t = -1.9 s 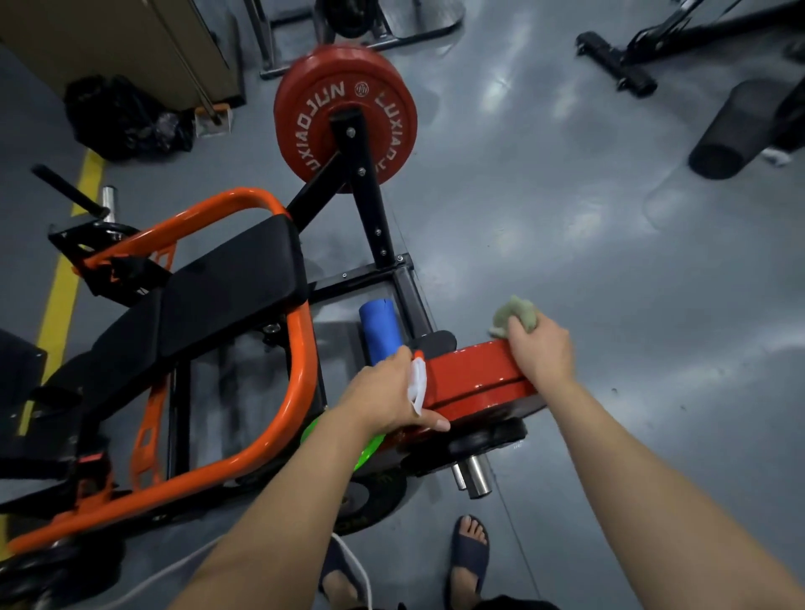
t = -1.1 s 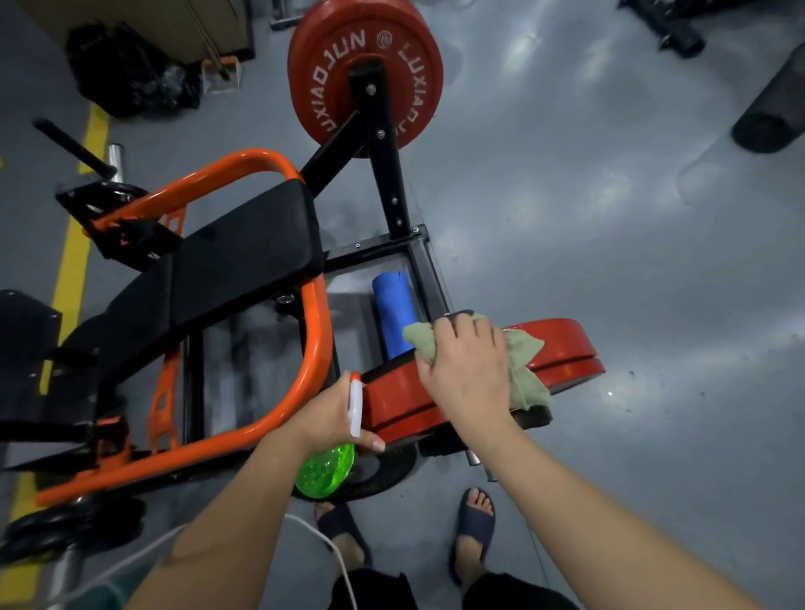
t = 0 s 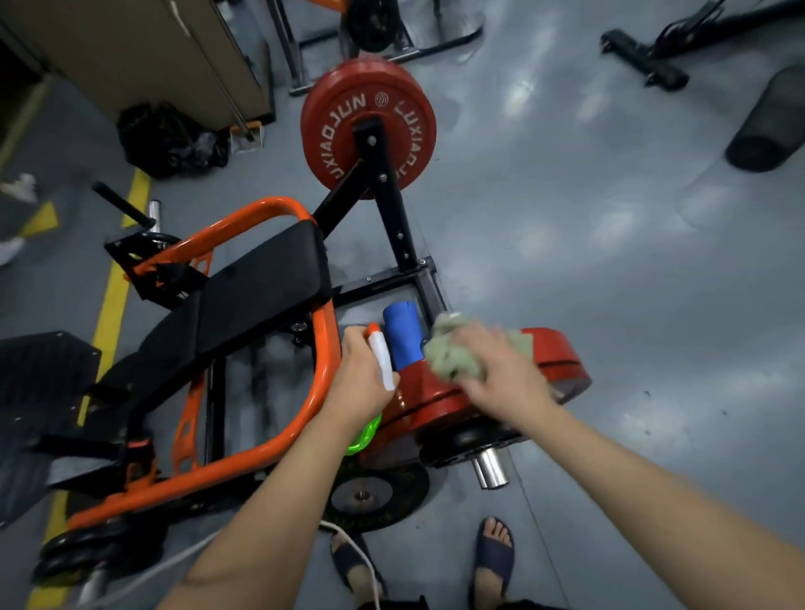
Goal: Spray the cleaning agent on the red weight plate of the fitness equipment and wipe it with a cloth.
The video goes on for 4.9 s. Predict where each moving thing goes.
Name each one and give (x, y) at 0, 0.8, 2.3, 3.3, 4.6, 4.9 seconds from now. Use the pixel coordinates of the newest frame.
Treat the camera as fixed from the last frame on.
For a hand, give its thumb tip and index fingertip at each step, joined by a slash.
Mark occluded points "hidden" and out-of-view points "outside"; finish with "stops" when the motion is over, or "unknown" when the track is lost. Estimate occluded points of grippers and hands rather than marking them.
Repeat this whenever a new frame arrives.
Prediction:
green spray bottle: (366, 418) (363, 381) (337, 419) (397, 411) (333, 425) (331, 458)
light green cloth: (455, 352) (493, 322) (451, 344) (511, 356) (487, 335) (473, 357)
thick red weight plate: (428, 381) (467, 365) (417, 384) (473, 371) (438, 368) (472, 349)
red weight plate: (443, 410) (476, 397) (432, 415) (486, 411) (449, 397) (483, 382)
left hand: (389, 370)/(376, 348) (428, 381)/(421, 334) (361, 370)/(355, 360) (461, 355)/(432, 365) (439, 423)/(404, 372) (383, 424)/(358, 405)
right hand: (462, 375)/(452, 345) (492, 327)/(499, 334) (450, 353)/(460, 345) (515, 381)/(502, 346) (477, 336)/(488, 343) (417, 361)/(433, 357)

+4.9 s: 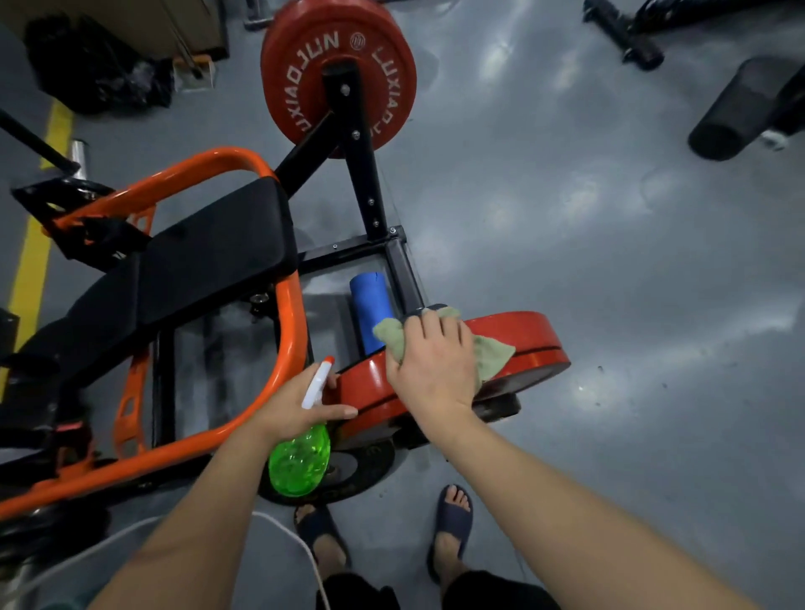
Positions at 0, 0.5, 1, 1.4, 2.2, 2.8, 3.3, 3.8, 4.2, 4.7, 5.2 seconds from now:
green spray bottle: (301, 450) (240, 440) (345, 401) (336, 417) (361, 417) (333, 437) (263, 470) (323, 468) (330, 511) (365, 585) (313, 566)
light green cloth: (459, 342) (376, 371) (480, 342) (522, 337) (475, 332) (456, 346) (381, 382) (555, 409) (627, 504) outside (513, 575)
thick red weight plate: (484, 332) (484, 332) (484, 332) (477, 360) (531, 326) (470, 332) (434, 357) stops
red weight plate: (503, 371) (503, 371) (503, 371) (487, 405) (538, 372) (497, 371) (459, 388) stops
left hand: (359, 413)/(331, 391) (263, 393)/(265, 375) (383, 363)/(394, 343) (389, 378)/(412, 362) (447, 396)/(422, 354) (386, 425)/(364, 375) (275, 435)/(274, 418) (353, 439)/(364, 415) (386, 504)/(386, 503) outside/(396, 594) (328, 556)/(328, 536)
right hand: (398, 346)/(416, 341) (332, 398)/(337, 379) (471, 376)/(465, 340) (541, 316)/(528, 316) (442, 332)/(453, 336) (392, 348)/(403, 345) (371, 377)/(372, 362) (587, 417)/(577, 406) (660, 497)/(647, 489) outside (544, 552)/(526, 541)

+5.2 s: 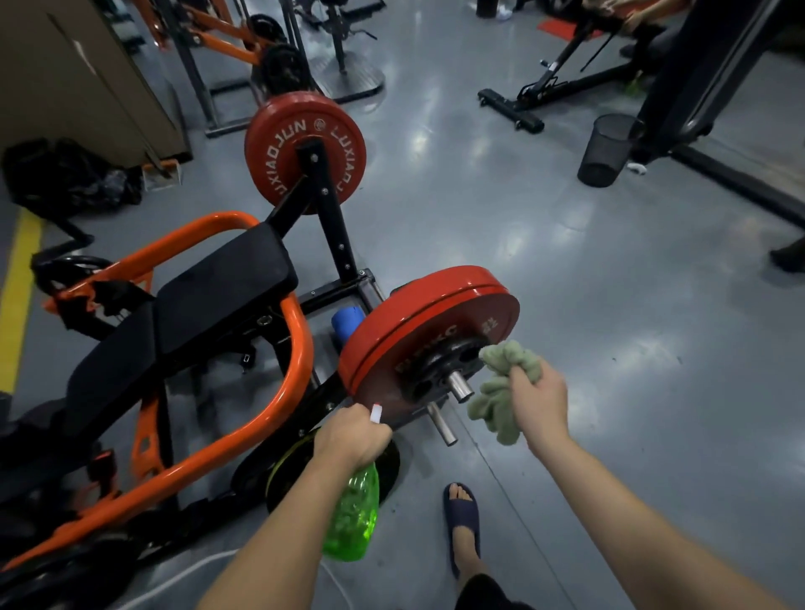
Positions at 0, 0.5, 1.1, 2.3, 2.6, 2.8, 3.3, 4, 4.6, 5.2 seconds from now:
green spray bottle: (353, 503) (293, 427) (272, 306) (248, 252) (259, 256) stops
light green cloth: (501, 390) (386, 318) (337, 300) (382, 296) (446, 338) (450, 319) (478, 318) (484, 330) (474, 338) (482, 329)
thick red weight plate: (405, 306) (405, 306) (405, 306) (405, 306) (405, 306) (427, 291) (461, 285) stops
left hand: (375, 424)/(369, 426) (313, 356)/(290, 348) (254, 256)/(226, 250) (268, 209)/(252, 194) (372, 248)/(369, 233) (418, 257)/(430, 261) (446, 281)/(456, 280) (444, 282)/(456, 278) stops
right hand: (515, 367)/(503, 365) (382, 303)/(385, 306) (334, 277)/(321, 272) (410, 282)/(409, 281) (472, 327)/(460, 315) (456, 314)/(463, 306) (492, 303)/(495, 301) (502, 319)/(503, 321) (480, 332)/(496, 326) (501, 311)/(510, 311)

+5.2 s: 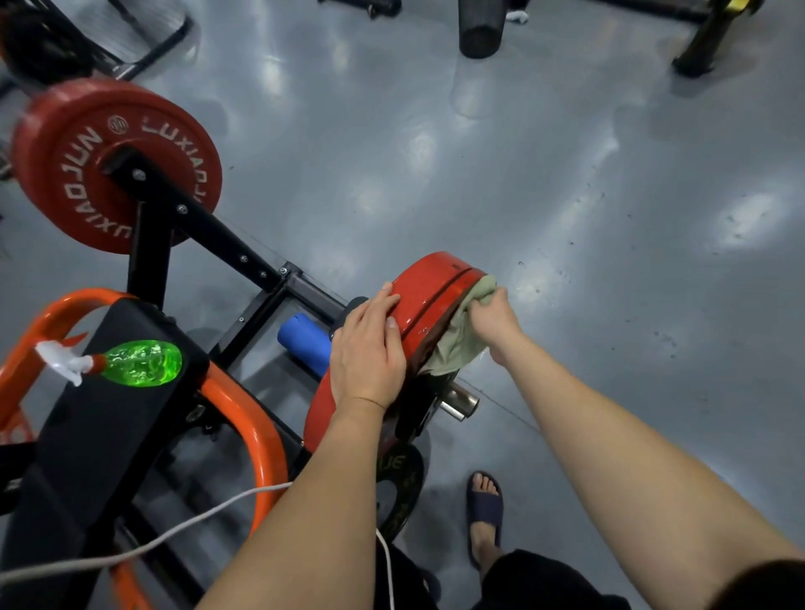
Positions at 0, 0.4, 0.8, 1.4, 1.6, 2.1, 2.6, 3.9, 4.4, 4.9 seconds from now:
light green cloth: (460, 332) (415, 398) (453, 331) (460, 290) (453, 315) (427, 328) (440, 344) (453, 313) (450, 307) (455, 286)
thick red weight plate: (413, 296) (405, 305) (403, 305) (386, 328) (380, 338) (364, 357) (390, 320) (407, 295) (408, 292) (404, 297)
red weight plate: (428, 325) (432, 320) (427, 330) (414, 346) (412, 351) (395, 371) (424, 332) stops
left hand: (389, 323)/(398, 301) (387, 325)/(371, 296) (394, 334)/(374, 299) (379, 377)/(343, 339) (355, 407)/(323, 373) (301, 394)/(292, 382) (420, 304)/(389, 282) (384, 296)/(384, 281) (385, 300)/(384, 283) (387, 305)/(384, 284)
right hand: (474, 302)/(482, 293) (432, 363)/(435, 340) (467, 322)/(451, 333) (456, 300)/(470, 284) (452, 316)/(454, 311) (442, 318)/(438, 305) (420, 364)/(434, 334) (456, 303)/(441, 304) (449, 304)/(435, 304) (451, 288)/(443, 291)

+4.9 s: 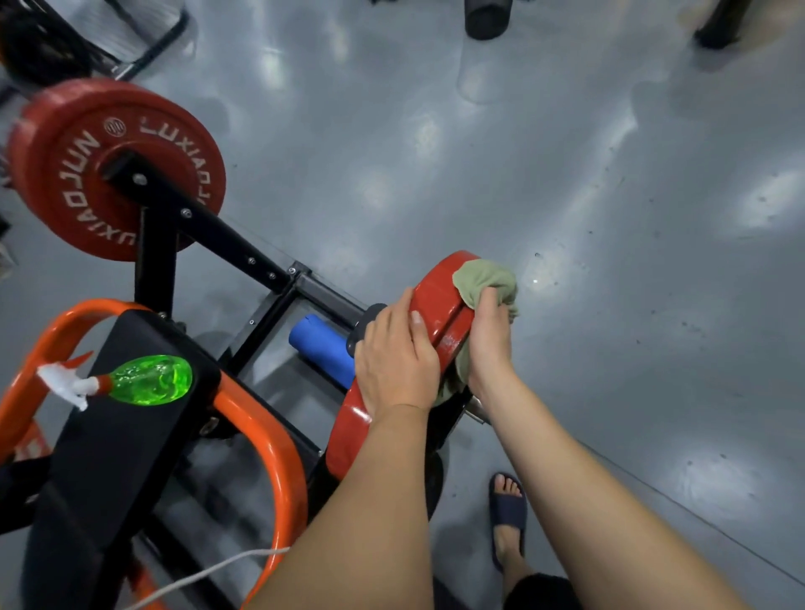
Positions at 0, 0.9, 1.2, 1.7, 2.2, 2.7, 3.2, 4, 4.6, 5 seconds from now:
light green cloth: (482, 289) (459, 366) (485, 313) (441, 413) (453, 397) (480, 361) (489, 319) (428, 392) (447, 382) (478, 331)
thick red weight plate: (428, 304) (411, 334) (397, 367) (389, 376) (439, 306) (438, 308) (432, 318) (392, 357) (401, 360) (426, 321)
red weight plate: (449, 337) (444, 373) (427, 381) (431, 386) (453, 359) (448, 362) (440, 371) (435, 359) (432, 378) (433, 374)
left hand: (412, 317)/(406, 292) (458, 365)/(400, 308) (400, 420)/(357, 371) (345, 430)/(318, 402) (457, 322)/(441, 283) (465, 344)/(439, 295) (448, 351)/(434, 305) (379, 461)/(354, 422) (388, 368)/(366, 331) (433, 349)/(426, 309)
right hand: (479, 293)/(468, 295) (423, 400)/(454, 363) (494, 325)/(491, 310) (416, 461)/(425, 421) (431, 435)/(419, 422) (452, 393)/(459, 357) (501, 298)/(479, 295) (399, 424)/(443, 381) (428, 404)/(454, 370) (474, 328)/(489, 305)

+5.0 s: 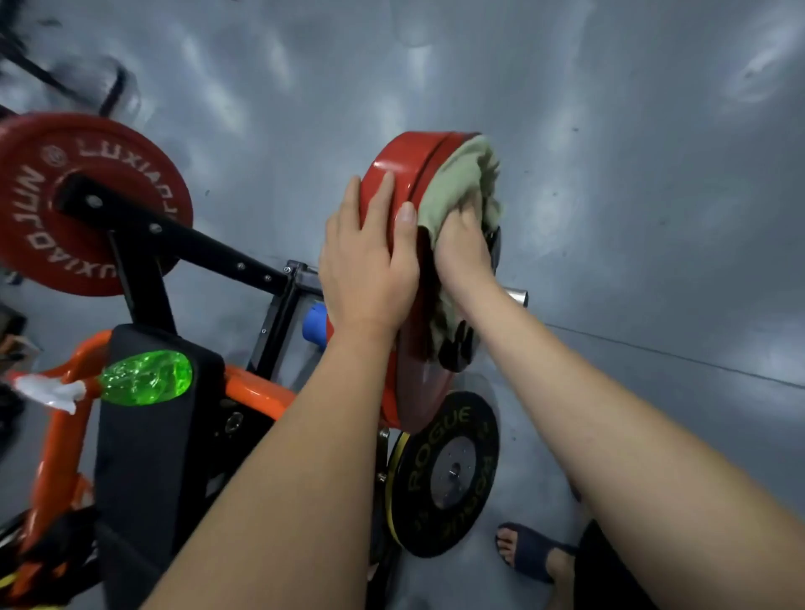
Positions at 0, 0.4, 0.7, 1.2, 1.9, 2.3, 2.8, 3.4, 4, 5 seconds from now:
light green cloth: (458, 195) (453, 230) (449, 247) (455, 235) (457, 155) (428, 218) (441, 191) (450, 165) (467, 171) (454, 148)
thick red weight plate: (390, 189) (388, 183) (389, 179) (391, 181) (383, 186) (364, 238) (362, 291) (384, 184) (392, 176) (384, 178)
red weight plate: (425, 264) (435, 244) (437, 233) (431, 256) (425, 279) (404, 265) (407, 294) (420, 279) (423, 252) (414, 276)
left hand: (402, 209)/(386, 176) (396, 209)/(386, 177) (397, 212)/(386, 177) (401, 213)/(389, 177) (394, 227)/(380, 186) (374, 318)/(350, 271) (330, 371)/(309, 343) (390, 196)/(379, 165) (394, 201)/(379, 170) (357, 168)/(377, 154)
right hand: (449, 184)/(463, 166) (429, 239)/(449, 212) (425, 283)/(422, 253) (457, 215)/(444, 211) (436, 163)/(457, 169) (396, 246)/(429, 221) (421, 200)/(444, 173) (449, 190)/(449, 151) (444, 192)/(445, 189) (433, 147)/(456, 157)

